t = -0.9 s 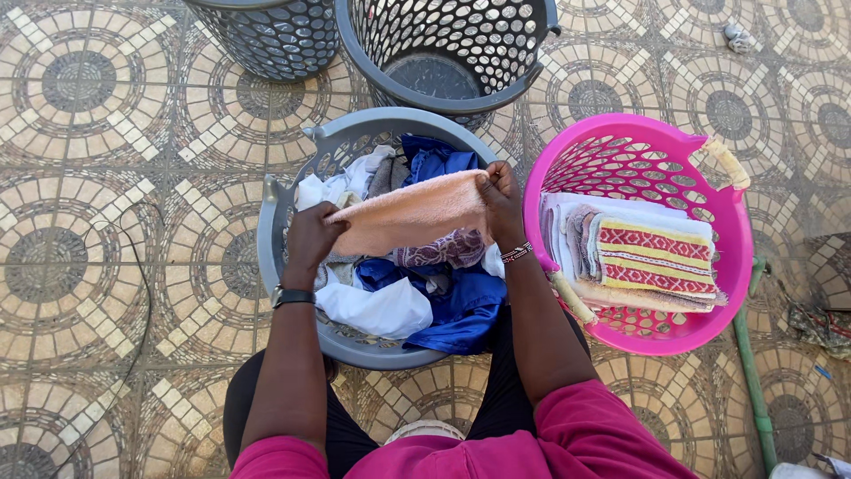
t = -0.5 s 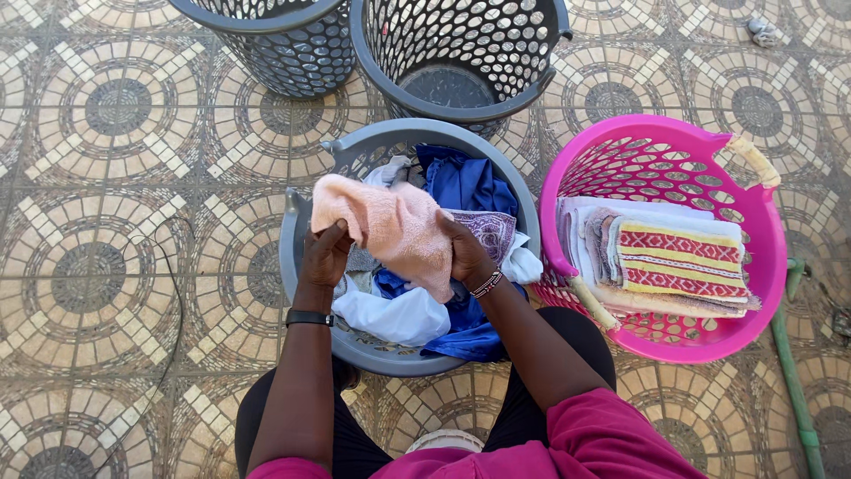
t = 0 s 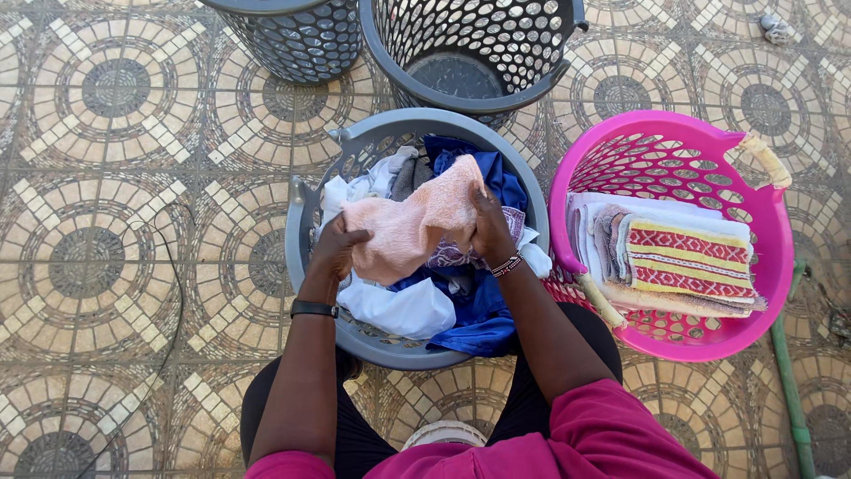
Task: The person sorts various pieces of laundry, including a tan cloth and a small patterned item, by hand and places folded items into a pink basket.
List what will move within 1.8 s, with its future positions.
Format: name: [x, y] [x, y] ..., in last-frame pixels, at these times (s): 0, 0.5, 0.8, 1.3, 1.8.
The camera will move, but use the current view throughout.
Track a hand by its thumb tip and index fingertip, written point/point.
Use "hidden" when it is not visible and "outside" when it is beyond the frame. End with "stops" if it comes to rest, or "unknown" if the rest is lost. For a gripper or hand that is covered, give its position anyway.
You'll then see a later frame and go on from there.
peach terry cloth: [412, 224] [411, 232] [405, 189] [418, 207] [418, 192]
left hand: [368, 228]/[362, 208] [362, 209]/[340, 186] [340, 214]/[331, 208] [343, 202]/[338, 197] [323, 201]/[336, 192]
right hand: [472, 180]/[463, 177] [464, 191]/[461, 186] [488, 200]/[492, 193] [507, 175]/[504, 173] [505, 171]/[500, 166]

